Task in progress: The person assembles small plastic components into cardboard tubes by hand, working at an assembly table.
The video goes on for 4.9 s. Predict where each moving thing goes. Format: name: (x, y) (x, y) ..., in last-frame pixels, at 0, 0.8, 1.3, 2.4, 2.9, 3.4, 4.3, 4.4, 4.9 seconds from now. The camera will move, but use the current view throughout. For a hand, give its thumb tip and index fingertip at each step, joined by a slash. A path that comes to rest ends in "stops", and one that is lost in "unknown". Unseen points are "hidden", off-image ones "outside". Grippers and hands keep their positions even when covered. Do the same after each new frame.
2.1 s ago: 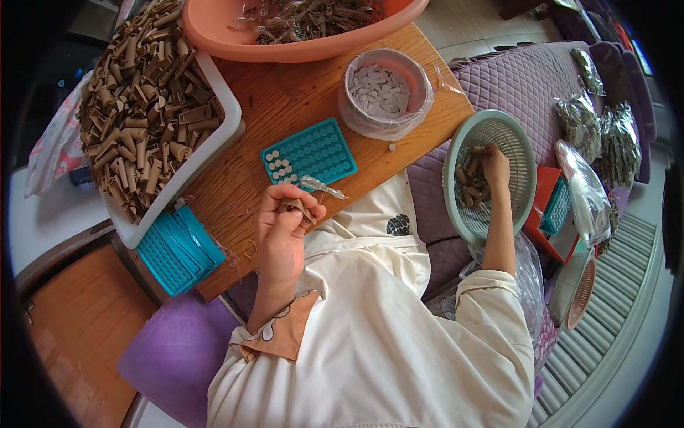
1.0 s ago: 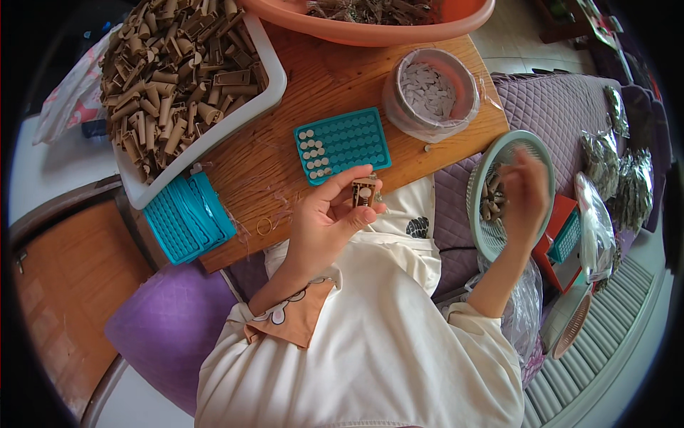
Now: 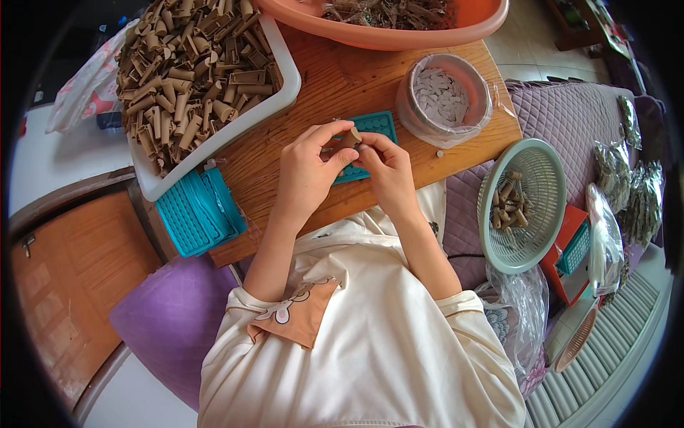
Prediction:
brown half-tube casing: (352, 138) (345, 133) (338, 123) (330, 130) (312, 128) (289, 145) (319, 152) (322, 154) (341, 154)
small circuit board with LED wire bundle: (356, 148) (357, 139) (356, 145) (355, 145) (342, 140) (299, 150) (343, 162) (339, 163) (343, 158)
left hand: (350, 150)/(349, 124) (349, 143)/(351, 121) (335, 127)/(345, 112) (348, 132)/(346, 120) (309, 113)/(330, 104) (302, 166)/(296, 122) (315, 148)/(321, 120) (321, 154)/(326, 123) (345, 160)/(353, 140)
right hand: (362, 147)/(352, 141) (358, 146)/(360, 143) (361, 148)/(360, 148) (357, 149)/(356, 149) (348, 146)/(348, 146) (313, 158)/(315, 153) (362, 145)/(361, 135) (356, 150)/(363, 140) (348, 152)/(364, 151)

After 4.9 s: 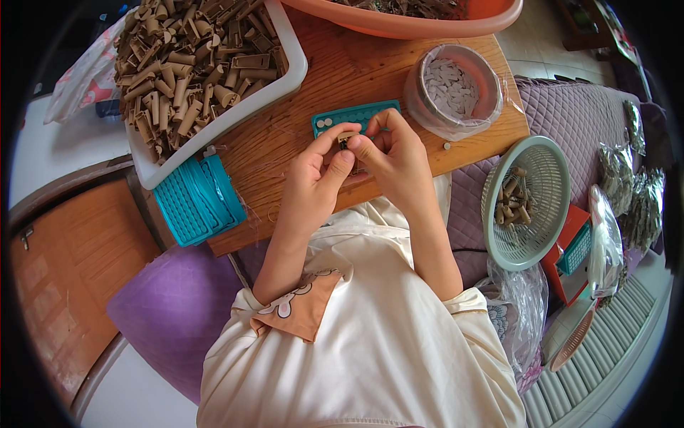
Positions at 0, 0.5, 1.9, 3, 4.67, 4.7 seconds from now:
brown half-tube casing: (346, 142) (328, 161) (351, 173) (358, 179) (338, 172) (339, 171)
small circuit board with LED wire bundle: (348, 147) (358, 163) (374, 178) (361, 177) (338, 175) (340, 175)
silver button battery: hidden hidden (533, 182) (448, 153) (351, 167) (347, 173)
left hand: (351, 149)/(359, 128) (323, 151)/(343, 143) (348, 163)/(361, 152) (359, 180)/(373, 158) (338, 181)/(346, 156) (340, 181)/(349, 156)
right hand: (353, 140)/(370, 140) (448, 175)/(451, 176) (536, 185)/(540, 180) (449, 161)/(451, 149) (360, 168)/(359, 157) (358, 171)/(358, 160)

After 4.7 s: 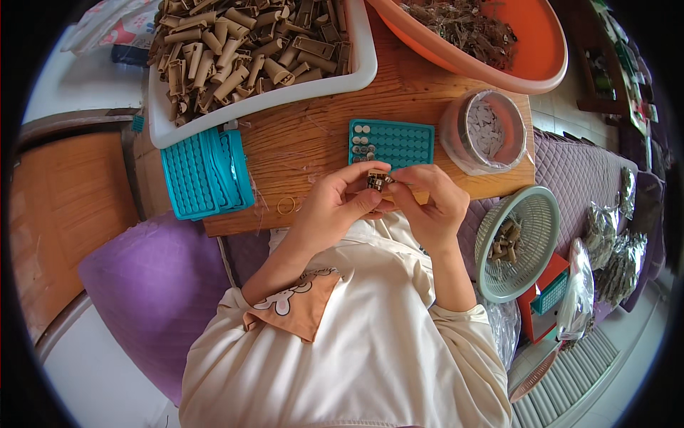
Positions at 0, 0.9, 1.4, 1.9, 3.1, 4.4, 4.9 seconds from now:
brown half-tube casing: (376, 180) (346, 191) (306, 169) (331, 149) (377, 151) (385, 174) (384, 178)
small circuit board with LED wire bundle: (376, 183) (349, 173) (335, 167) (332, 140) hidden (404, 194) (404, 206)
brown half-tube cover: hidden hidden hidden (355, 65) (389, 151) (388, 174) (386, 178)
left hand: (378, 190)/(387, 168) (354, 202)/(363, 187) (300, 159)/(316, 150) (327, 142)/(334, 120) (381, 164)/(380, 134) (367, 159)/(391, 147) (361, 153)/(395, 154)
right hand: (395, 184)/(401, 174) (364, 181)/(365, 149) (305, 44)/(308, 37) (359, 66)/(358, 49) (374, 179)/(387, 163) (479, 121)/(471, 111) (479, 119)/(475, 107)

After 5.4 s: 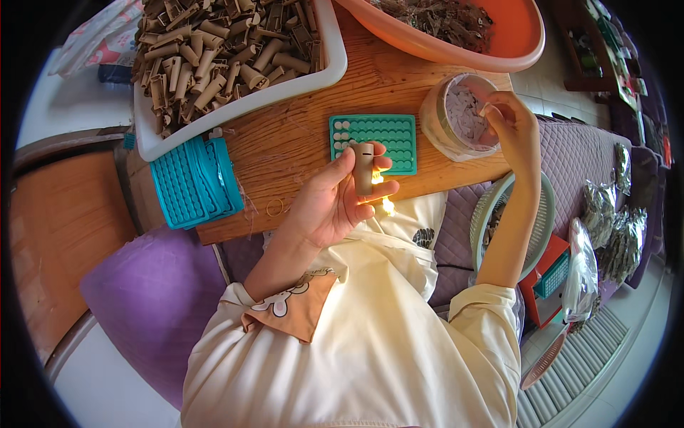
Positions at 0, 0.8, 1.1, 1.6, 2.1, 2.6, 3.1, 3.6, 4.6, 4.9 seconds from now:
brown half-tube casing: (362, 169) (372, 181) (368, 195) (409, 202) hidden hidden hidden hidden hidden hidden
brown half-tube cover: (364, 169) (374, 181) (370, 195) (412, 203) hidden hidden hidden hidden hidden hidden
small white plastic tab: (484, 110) (379, 165) (378, 178) hidden hidden hidden hidden hidden hidden hidden
brown half-tube casing: hidden hidden hidden hidden hidden (302, 49) (278, 59) (302, 84) (316, 167) (337, 166)
small circuit board with LED wire bundle: hidden hidden hidden hidden hidden hidden outside outside (404, 168) (419, 174)
green circuit board with LED wire bundle: hidden hidden hidden hidden hidden hidden hidden outside (341, 149) (365, 157)
left hand: (340, 146)/(377, 147) (358, 159)/(387, 157) (360, 172)/(378, 166) (409, 178)/(425, 179) (305, 55)/(311, 35) (301, 56)/(298, 44) (273, 70)/(290, 42) (326, 86)/(324, 80) (358, 155)/(348, 134) (377, 165)/(371, 150)
right hand: (487, 111)/(485, 99) (393, 170)/(392, 164) (386, 183)/(385, 178) (425, 196)/(423, 185) (519, 208)/(521, 199) outside outside outside (400, 150)/(407, 125) (415, 159)/(433, 146)

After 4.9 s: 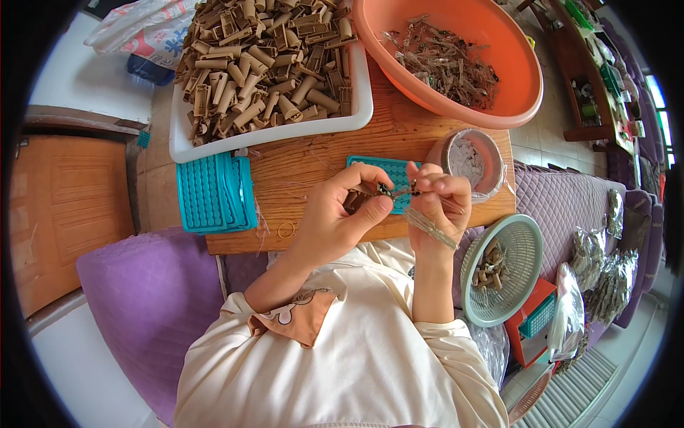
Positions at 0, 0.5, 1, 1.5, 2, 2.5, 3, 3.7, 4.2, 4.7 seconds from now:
brown half-tube casing: (357, 198) (367, 220) (367, 237) (370, 227) (365, 147) (371, 177) (378, 211) (383, 202) (399, 213) (384, 196)
small circuit board with LED wire bundle: (422, 211) (438, 228) (419, 251) (428, 258) (446, 210) (421, 203) (402, 211) (393, 212) (399, 217) (383, 193)
green circuit board with LED wire bundle: (386, 192) (394, 207) (396, 233) (396, 224) (380, 134) (374, 131) (362, 139) stops
left hand: (390, 200)/(385, 188) (401, 216)/(396, 203) (401, 241)/(401, 224) (400, 232)/(400, 219) (389, 147)/(379, 130) (397, 178)/(384, 140) (402, 215)/(401, 199) (369, 191)/(384, 179) (396, 226)/(404, 192) (378, 196)/(386, 175)
right hand: (420, 198)/(435, 189) (441, 211)/(455, 200) (421, 239)/(429, 247) (424, 263)/(431, 267) (468, 228)/(473, 221) (426, 213)/(438, 201) (402, 218)/(409, 208) (398, 219)/(410, 209) (400, 226)/(411, 222) (400, 213)/(404, 200)

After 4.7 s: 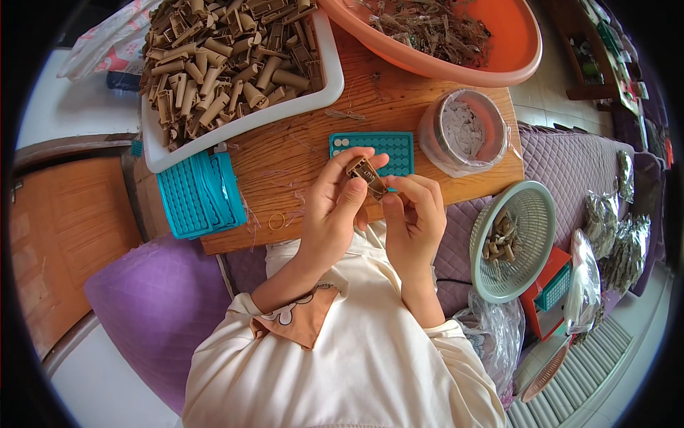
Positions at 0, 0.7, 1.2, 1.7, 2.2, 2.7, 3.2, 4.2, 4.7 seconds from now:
brown half-tube casing: (368, 178) (351, 189) (342, 209) (318, 203) (324, 209) (327, 207) (324, 210) (330, 204) (339, 216)
small circuit board with LED wire bundle: (367, 174) (350, 186) (341, 205) (316, 198) (324, 204) (326, 202) (323, 205) (312, 200) (336, 215)
silver button battery: hidden hidden hidden hidden (350, 169) (339, 200) (324, 205) hidden hidden
left hand: (359, 178)/(368, 153) (347, 189)/(354, 165) (341, 206)/(345, 184) (312, 195)/(320, 177) (323, 202)/(333, 191) (326, 203)/(335, 188) (323, 205)/(333, 194) (332, 212)/(338, 192) (346, 225)/(355, 207)
right hand: (389, 194)/(392, 179) (368, 207)/(372, 175) (355, 204)/(357, 188) (355, 162)/(353, 151) (358, 171)/(360, 159) (350, 195)/(351, 190) (363, 175)/(364, 162) (344, 207)/(340, 198) (347, 217)/(343, 187)

